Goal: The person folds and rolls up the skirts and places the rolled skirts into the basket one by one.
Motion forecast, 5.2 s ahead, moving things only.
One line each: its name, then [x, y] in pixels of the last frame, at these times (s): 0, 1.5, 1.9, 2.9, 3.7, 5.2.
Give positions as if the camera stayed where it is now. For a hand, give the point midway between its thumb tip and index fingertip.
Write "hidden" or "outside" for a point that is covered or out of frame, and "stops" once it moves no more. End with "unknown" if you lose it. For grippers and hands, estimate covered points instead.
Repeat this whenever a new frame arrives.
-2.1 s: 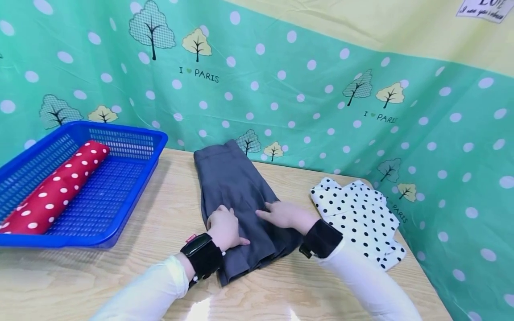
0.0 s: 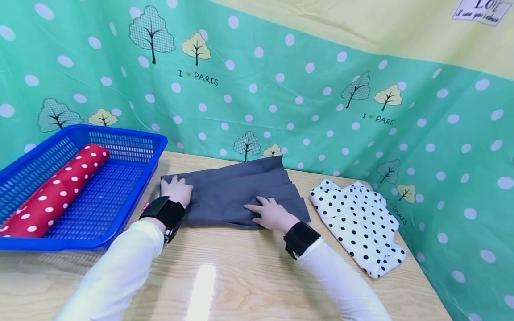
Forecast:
dark gray pleated skirt: [233, 195] [249, 199] [250, 201] [251, 198] [251, 189] [253, 187]
left hand: [186, 192] [228, 239] [228, 241] [229, 243] [232, 233] [233, 217]
right hand: [245, 214] [258, 209] [266, 244] [268, 250] [265, 227] [270, 221]

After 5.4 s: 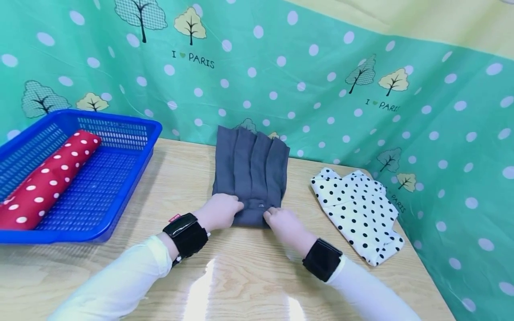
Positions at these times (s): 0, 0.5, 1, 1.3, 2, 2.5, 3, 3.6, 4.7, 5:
dark gray pleated skirt: [251, 177] [250, 178] [248, 179] [243, 179] [244, 179] [244, 184] [244, 182] [244, 181] [242, 189] [242, 188]
right hand: [266, 220] [257, 223] [261, 219] [262, 217] [260, 210] [261, 212] [264, 210] [254, 214] stops

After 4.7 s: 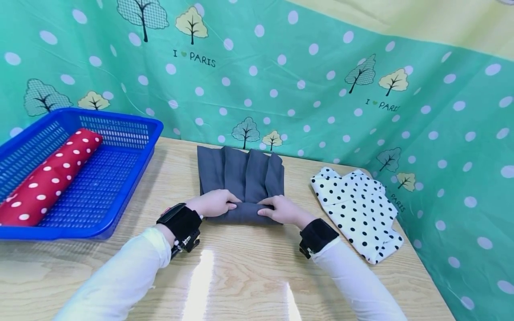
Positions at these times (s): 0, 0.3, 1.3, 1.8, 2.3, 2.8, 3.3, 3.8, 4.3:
right hand: [254, 211] [254, 209] [251, 211] [251, 208] [250, 206] [253, 204] [253, 202] [244, 206] [244, 207]

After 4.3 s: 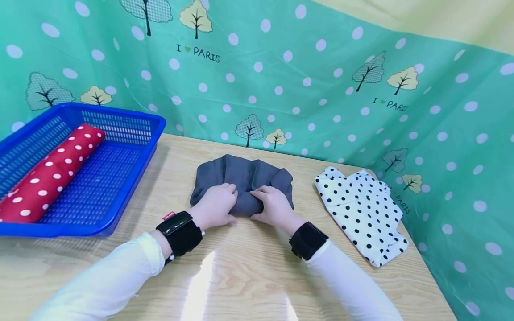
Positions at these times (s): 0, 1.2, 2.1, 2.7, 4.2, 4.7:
dark gray pleated skirt: [243, 187] [245, 199] [247, 202] [248, 204] [249, 208] [248, 208]
right hand: [247, 207] [249, 207] [248, 204] [250, 212] [252, 215] [253, 217]

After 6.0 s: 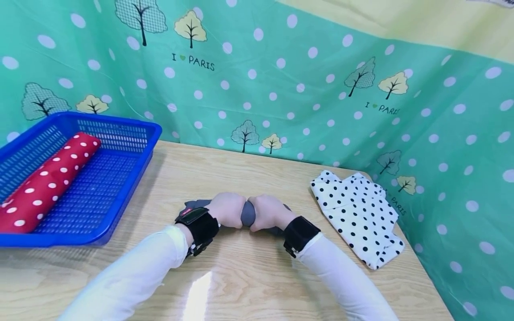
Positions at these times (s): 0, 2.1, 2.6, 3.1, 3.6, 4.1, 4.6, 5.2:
dark gray pleated skirt: [245, 215] [54, 175] [66, 177] [78, 180] [89, 182] [88, 182] [81, 185] [81, 185]
left hand: [235, 220] [97, 160] unknown
right hand: [246, 221] [103, 211] [103, 210] [103, 210] [102, 210] [103, 208] [143, 194] [253, 173]

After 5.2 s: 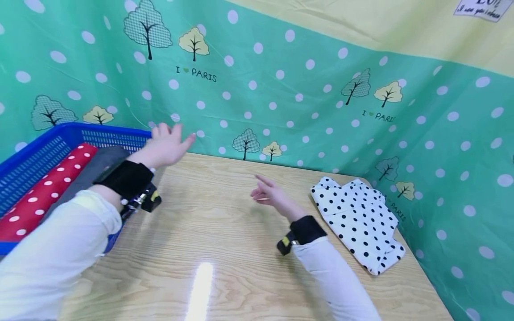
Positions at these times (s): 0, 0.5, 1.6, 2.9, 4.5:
white skirt with black polka dots: [358, 221] [353, 214] [352, 210] [297, 207] [252, 200]
left hand: [183, 128] [249, 181] [314, 201] [277, 202] [205, 173]
right hand: [255, 179] [358, 192] [377, 215] [309, 214] unknown

